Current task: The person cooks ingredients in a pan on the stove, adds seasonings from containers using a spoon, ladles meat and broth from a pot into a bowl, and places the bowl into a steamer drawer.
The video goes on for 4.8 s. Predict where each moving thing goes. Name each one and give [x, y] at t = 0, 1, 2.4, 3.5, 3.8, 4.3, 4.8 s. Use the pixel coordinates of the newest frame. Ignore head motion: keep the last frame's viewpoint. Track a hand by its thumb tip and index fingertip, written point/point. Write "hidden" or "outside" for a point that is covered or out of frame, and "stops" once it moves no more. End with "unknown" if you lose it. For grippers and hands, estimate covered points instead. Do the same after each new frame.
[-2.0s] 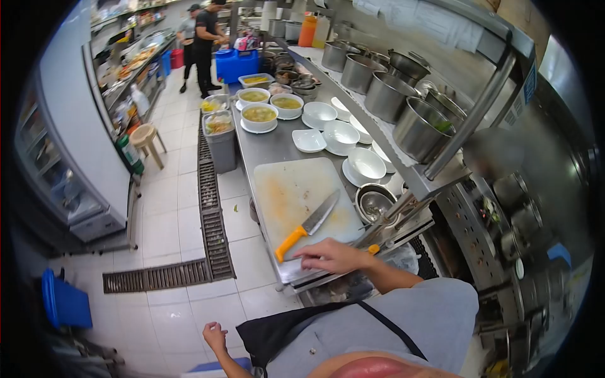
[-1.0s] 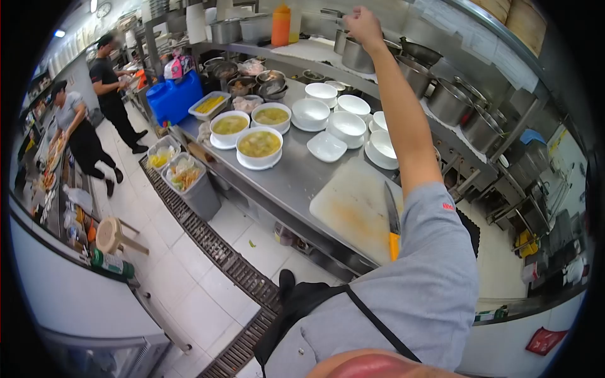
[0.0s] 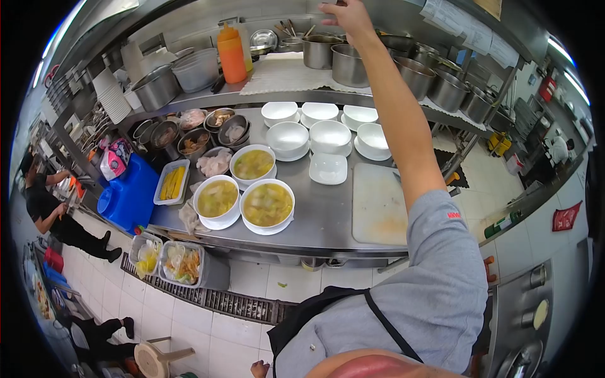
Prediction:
left hand: [260, 358]/[263, 358] [266, 356]/[269, 358] [262, 355]/[264, 357] [264, 347]/[267, 349] [269, 336]/[268, 337] [282, 315]/[280, 309] [446, 297]/[446, 291]
right hand: [319, 6]/outside [328, 9]/[331, 6] [335, 13]/[339, 4] [332, 12]/[337, 4] [343, 73]/[347, 59] [430, 279]/[426, 268] [495, 283]/[492, 278]

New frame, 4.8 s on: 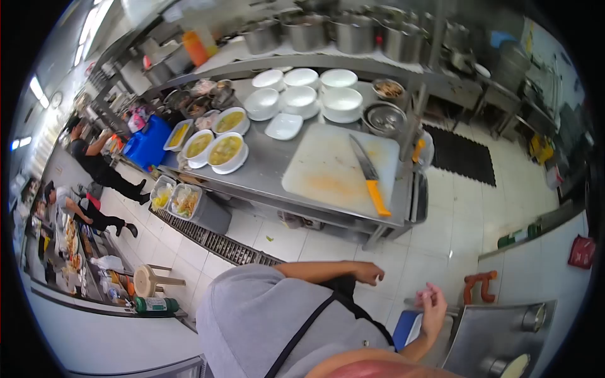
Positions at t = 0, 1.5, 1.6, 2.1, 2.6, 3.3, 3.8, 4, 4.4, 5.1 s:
left hand: [372, 285]/[378, 280] [462, 91]/[460, 95] [460, 80]/[458, 84] [438, 77]/[438, 81] [429, 104]/[427, 108] [454, 118]/[448, 119] [465, 158]/[459, 162] [461, 155]/[455, 159] [454, 149]/[448, 153] [450, 141]/[445, 144]
right hand: [425, 293]/[427, 285] [529, 77]/[527, 65] [523, 67]/[521, 57] [485, 40]/[480, 35] [444, 78]/[441, 80] [462, 113]/[460, 117] [460, 141]/[456, 139] [459, 141]/[457, 139] [431, 123]/[430, 123] [408, 100]/[409, 100]

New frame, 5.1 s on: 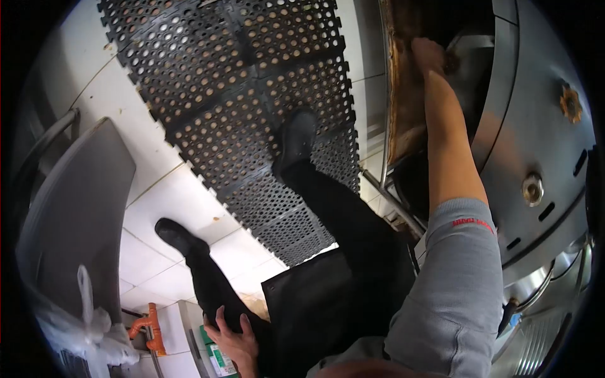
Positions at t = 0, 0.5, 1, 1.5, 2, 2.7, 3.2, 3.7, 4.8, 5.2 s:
large steel wok: [468, 64] [414, 143] outside hidden hidden hidden hidden hidden hidden hidden
long steel ladle with wooden handle: [576, 274] [576, 274] [576, 274] [576, 274] [576, 274] [579, 270] [577, 256] [574, 253] [553, 288] [555, 291]
left hand: [242, 319]/[220, 309] [201, 350]/[185, 340] outside unknown
right hand: [418, 46]/[419, 49] [346, 117]/[346, 113] outside unknown

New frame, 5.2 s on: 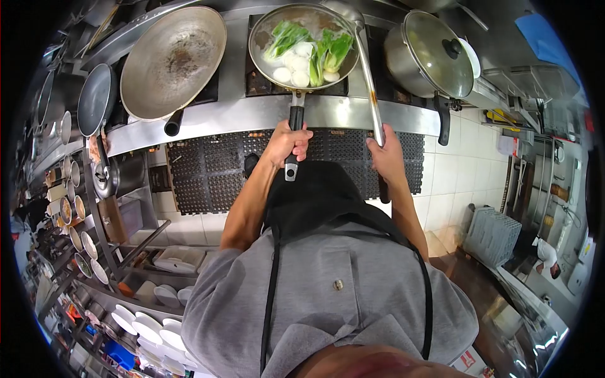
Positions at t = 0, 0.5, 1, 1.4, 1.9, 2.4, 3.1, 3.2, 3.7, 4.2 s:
frying pan with black handle: [303, 47] [264, 25] [160, 49] [134, 76] [137, 81] [135, 80] [125, 78] [122, 77] [116, 71] [109, 57]
long steel ladle with wooden handle: [372, 93] [370, 67] [270, 61] [211, 79] [207, 86] [209, 87] [208, 86] [209, 86] [216, 89] [237, 75]
left hand: [312, 134]/[302, 130] [284, 119]/[273, 116] [178, 138]/[170, 140] [148, 152]/[143, 152] [145, 149]/[141, 151] [142, 149]/[138, 149] [135, 147]/[130, 150] [133, 147]/[129, 150] [128, 145]/[125, 157] [113, 142]/[107, 139]
right hand: [368, 139]/[374, 128] [372, 126]/[374, 108] [270, 129]/[270, 105] [210, 132]/[211, 119] [198, 120]/[202, 112] [200, 116]/[203, 108] [200, 115]/[204, 109] [200, 114]/[204, 108] [210, 116]/[214, 110] [258, 101]/[259, 87]

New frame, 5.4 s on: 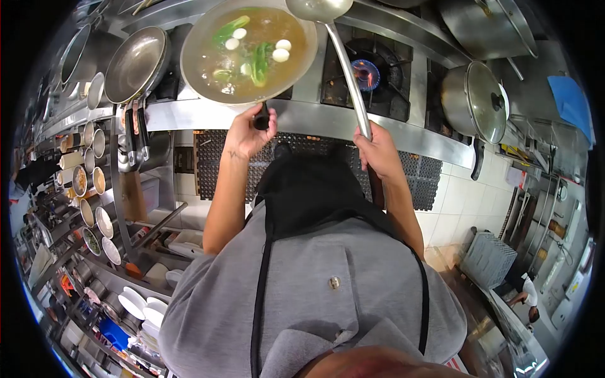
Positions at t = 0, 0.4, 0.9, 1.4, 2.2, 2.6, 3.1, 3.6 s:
large steel wok: [249, 50] [272, 49] [294, 57] [343, 64] [378, 84] [381, 75] [380, 68] [380, 68]
long steel ladle with wooden handle: [355, 94] [386, 96] [393, 76] [417, 73] [467, 90] [518, 105] hidden [548, 46]
left hand: [256, 103]/[267, 109] [299, 91]/[296, 99] [334, 112]/[332, 115] [381, 127]/[380, 130] [423, 151]/[422, 152] [423, 146]/[422, 149] [432, 129]/[440, 142] [298, 208]/[297, 212]
right hand: [355, 137]/[356, 137] [390, 130]/[391, 129] [398, 103]/[397, 103] [432, 101]/[436, 94] [476, 116]/[476, 108] [518, 133]/[515, 126] unknown

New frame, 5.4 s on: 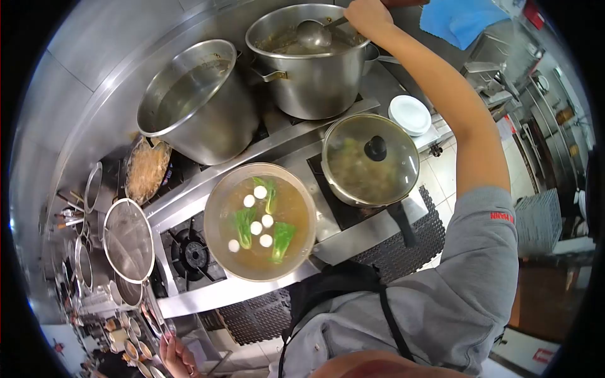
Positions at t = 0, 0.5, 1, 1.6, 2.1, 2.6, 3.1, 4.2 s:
long steel ladle with wooden handle: [348, 18] [366, 34] [385, 2] [356, 121] [334, 165] [371, 20] [377, 27] [334, 174]
wire mesh strainer: [129, 240] [226, 213] [255, 200] [266, 242] [267, 252] [274, 225] [269, 219] [278, 246]
left hand: [170, 341]/[173, 340] [263, 334]/[265, 331] [281, 310]/[282, 307] [277, 316]/[280, 310] [280, 316]/[282, 311] [303, 310]/[305, 307] [303, 308]/[303, 303] [296, 312]/[297, 309]
right hand: [353, 16]/[359, 15] [375, 31]/[378, 28] [407, 2]/[416, 4] [397, 117]/[391, 110] [377, 162]/[354, 155] [378, 19]/[377, 17] [390, 22]/[392, 22] [354, 164]/[344, 156]

